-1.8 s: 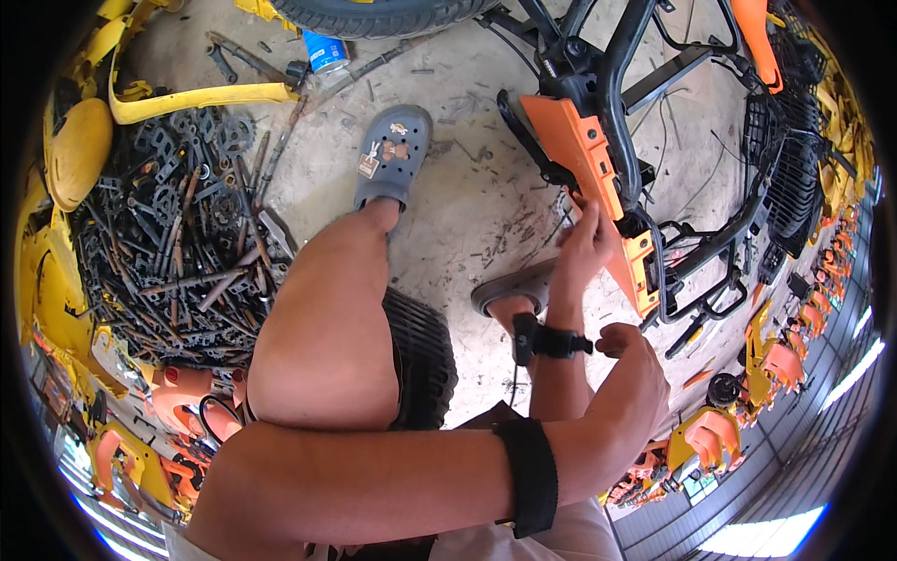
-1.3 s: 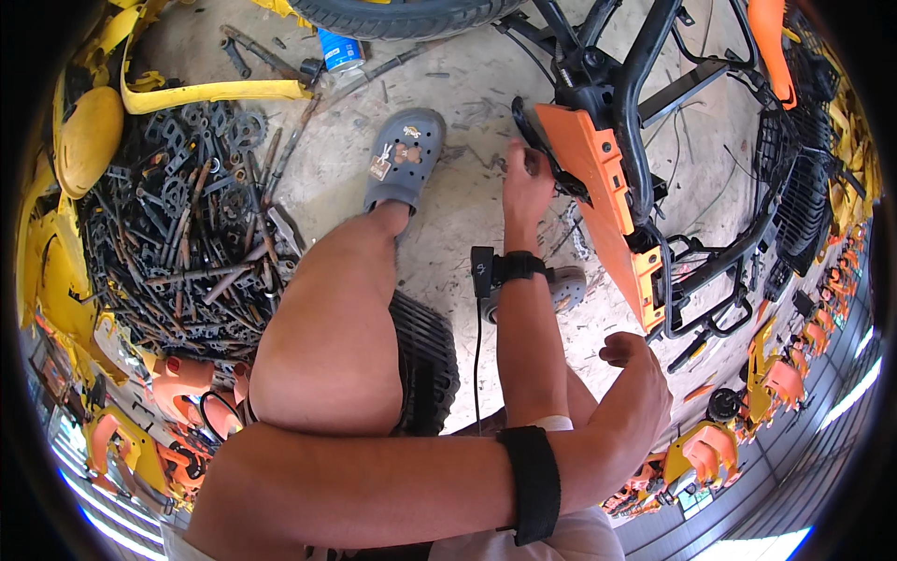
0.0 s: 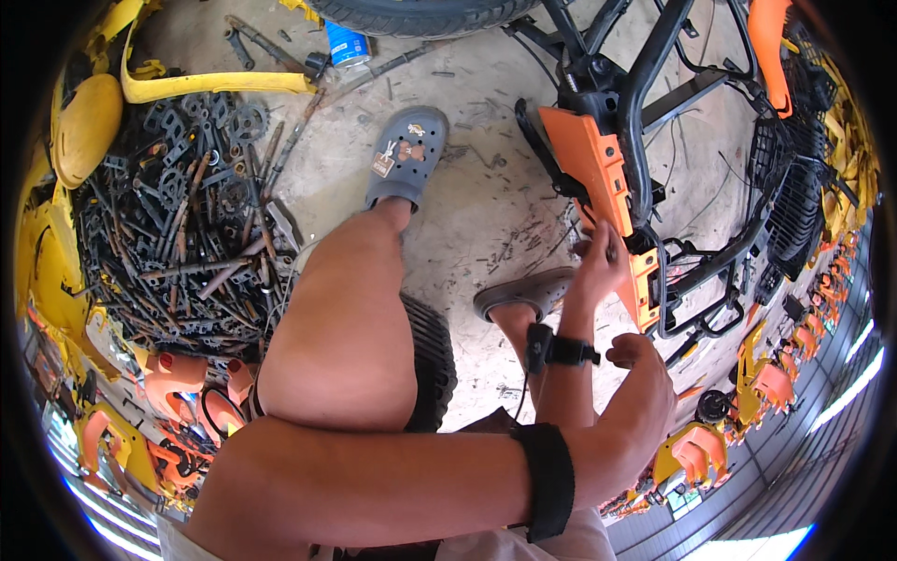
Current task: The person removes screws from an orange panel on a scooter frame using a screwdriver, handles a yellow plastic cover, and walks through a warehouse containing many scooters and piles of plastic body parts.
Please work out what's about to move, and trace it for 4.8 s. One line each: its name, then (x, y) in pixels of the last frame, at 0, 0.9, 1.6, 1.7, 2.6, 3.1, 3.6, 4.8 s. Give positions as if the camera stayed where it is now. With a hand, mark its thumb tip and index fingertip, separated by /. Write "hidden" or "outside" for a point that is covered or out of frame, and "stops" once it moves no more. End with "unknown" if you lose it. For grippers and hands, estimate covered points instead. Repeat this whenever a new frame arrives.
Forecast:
small dark hex wrench: hidden (574, 220) (560, 216) (557, 216) (483, 248) (556, 202) (535, 201) (523, 171)
left hand: (611, 406)/(609, 376) (603, 405)/(608, 374) (602, 410)/(610, 386) (602, 410)/(608, 386) (598, 396)/(606, 377) (596, 397)/(602, 374) (588, 399)/(594, 379) (524, 168)/(529, 158)
right hand: (599, 226)/(595, 221) (583, 215)/(572, 198) (578, 204)/(570, 197) (574, 205)/(566, 199) (473, 235)/(494, 224) (551, 211)/(552, 206) (558, 196)/(547, 189) (550, 176)/(525, 155)

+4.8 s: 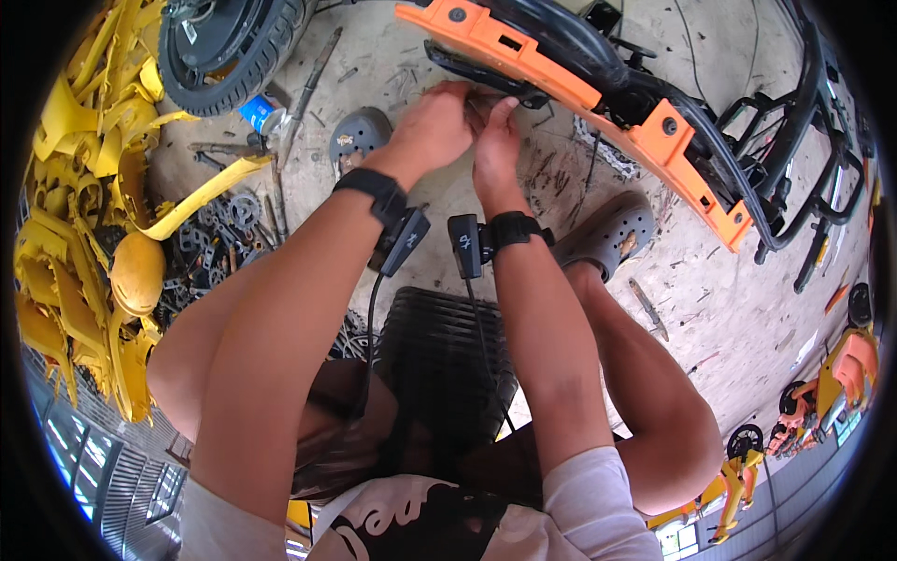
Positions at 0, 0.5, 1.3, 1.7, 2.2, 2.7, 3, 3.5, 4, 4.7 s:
left hand: (465, 107)/(471, 93) (500, 103)/(491, 94) (530, 109)/(500, 97) (527, 109)/(505, 102) (530, 108)/(507, 108) (532, 110)/(509, 112) (524, 110)/(505, 106) (532, 110)/(508, 107) (531, 110)/(509, 107) (504, 96)/(502, 100)
right hand: (515, 97)/(480, 92) (684, 119)/(696, 90) (658, 52)/(665, 56) (657, 53)/(666, 55) (656, 51)/(668, 56) (653, 54)/(665, 57) (655, 55)/(661, 55) (656, 57)/(666, 56) (659, 58)/(670, 54) (644, 67)/(652, 60)

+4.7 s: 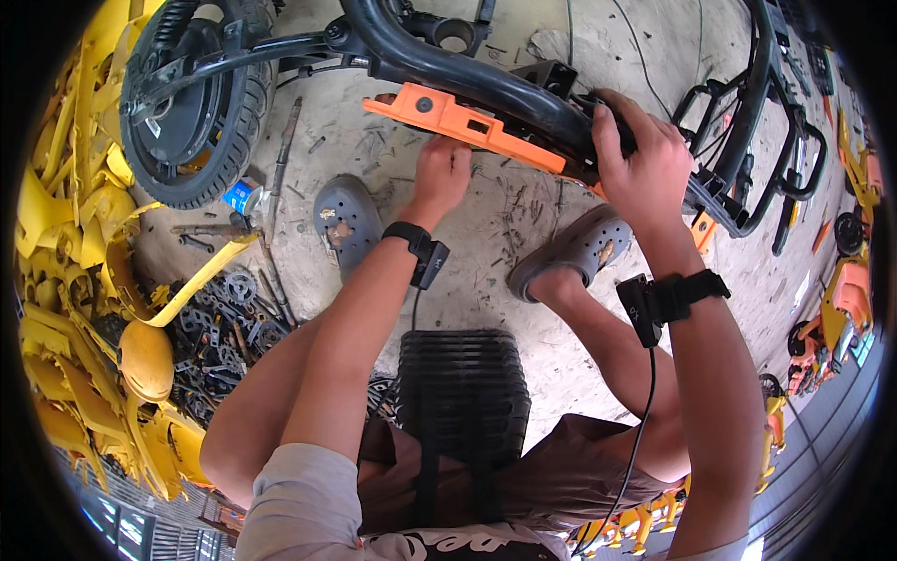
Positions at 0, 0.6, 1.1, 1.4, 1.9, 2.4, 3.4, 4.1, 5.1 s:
left hand: (469, 145)/(468, 146) (464, 177)/(445, 199) (483, 292)/(481, 286) (629, 325)/(628, 315) (489, 342)/(495, 343) (794, 515)/(770, 523) (858, 317)/(855, 309) (870, 270)/(867, 270) unknown
right hand: (601, 113)/(606, 100) (595, 106)/(603, 97) (733, 331)/(721, 274) (732, 464)/(721, 467) (572, 370)/(550, 363) (668, 490)/(663, 483) (751, 454)/(748, 445) (821, 348)/(817, 348) (870, 245)/(867, 243)

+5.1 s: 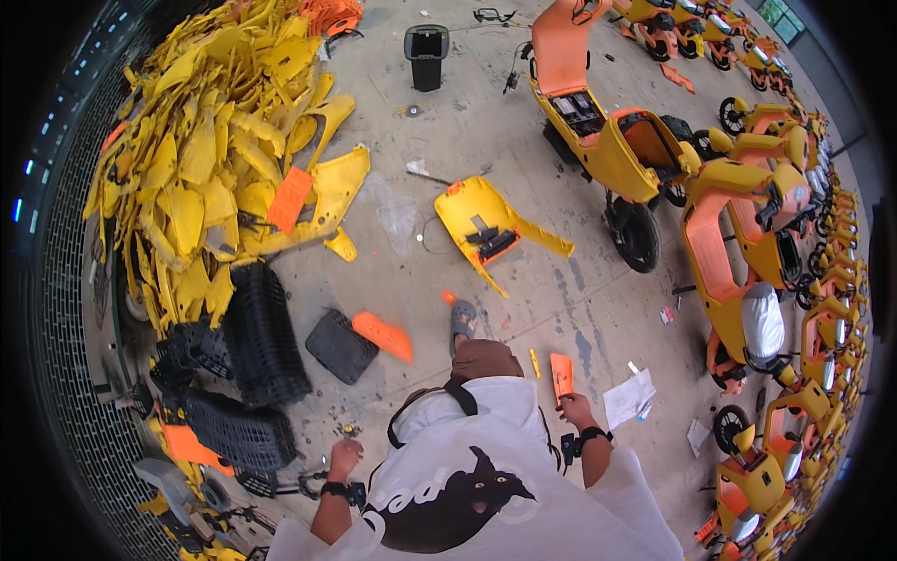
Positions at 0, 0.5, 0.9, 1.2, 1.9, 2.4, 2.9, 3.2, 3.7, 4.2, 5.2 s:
long thin metal rod tool: hidden hidden (479, 172) (479, 172) (479, 172) (479, 172) (481, 171) (472, 175) (438, 142) (419, 119) (383, 78)
left hand: (358, 444)/(360, 446) (323, 362)/(326, 364) (268, 284)/(271, 288) (270, 275)/(272, 283) (266, 219)/(267, 222) (265, 199)/(258, 205) (268, 189)/(262, 195) (267, 188)/(262, 192) (275, 201)/(272, 205) (275, 181)/(273, 185) (405, 34)/(412, 33)
right hand: (562, 400)/(558, 400) (511, 253)/(506, 252) (470, 264)/(469, 270) (455, 220)/(455, 227) (441, 194)/(450, 195) (465, 198)/(470, 198) (480, 190)/(486, 194) (477, 189)/(481, 193) (442, 159)/(441, 162) (419, 146)/(425, 158) (409, 18)/(408, 20)

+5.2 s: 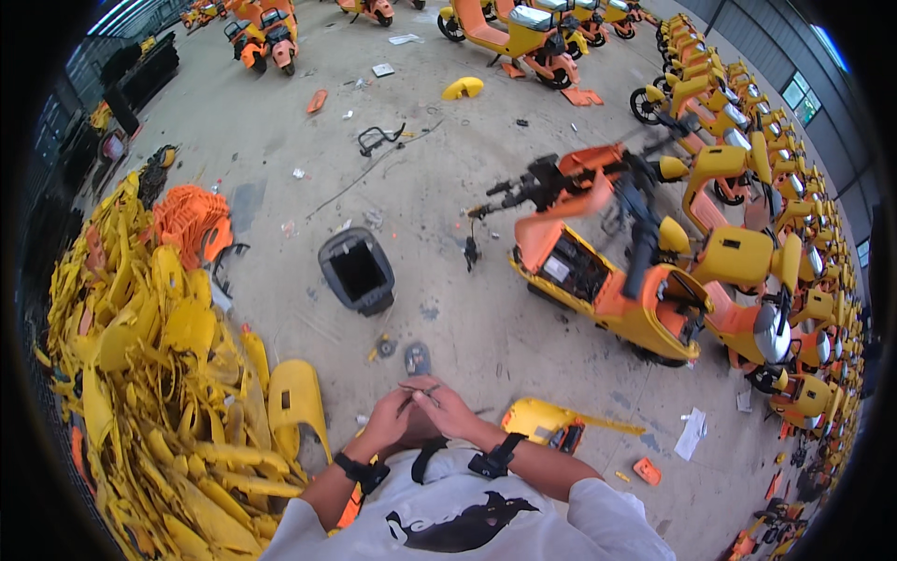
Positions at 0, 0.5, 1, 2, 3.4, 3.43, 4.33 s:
long thin metal rod tool: (389, 418) (344, 388) (339, 384) (330, 374) (592, 512) (593, 515) (524, 451)
left hand: (415, 404)/(418, 391) (345, 411)/(344, 411) (359, 411)/(361, 416) (337, 392)/(337, 390) (572, 497)/(575, 495) (573, 500)/(576, 498) (603, 331)/(612, 326)
right hand: (415, 396)/(405, 383) (483, 298)/(485, 300) (505, 250)/(503, 242) (474, 312)/(477, 317) (569, 505)/(561, 507) (571, 508)/(562, 508) (537, 440)/(532, 438)

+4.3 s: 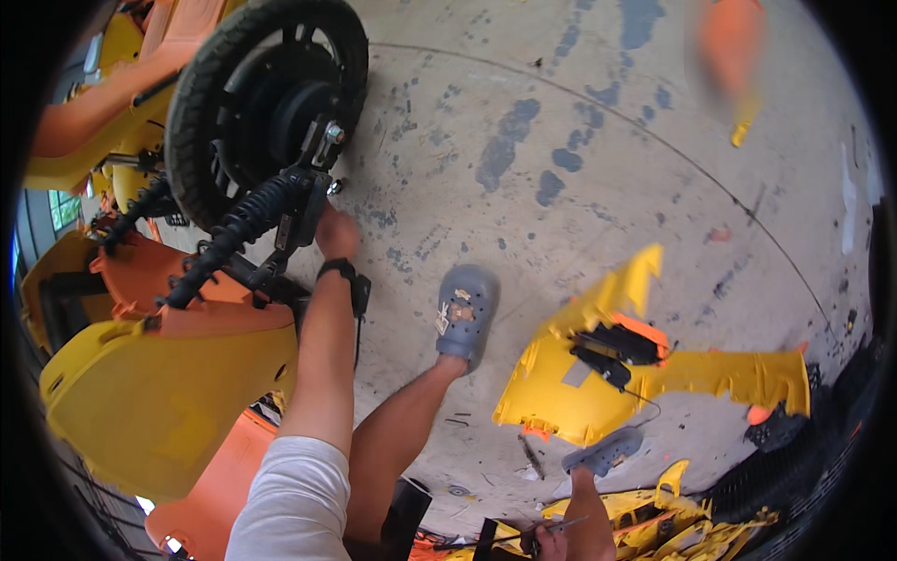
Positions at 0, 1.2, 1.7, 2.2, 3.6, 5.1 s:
left hand: (346, 213)/(331, 192) outside unknown

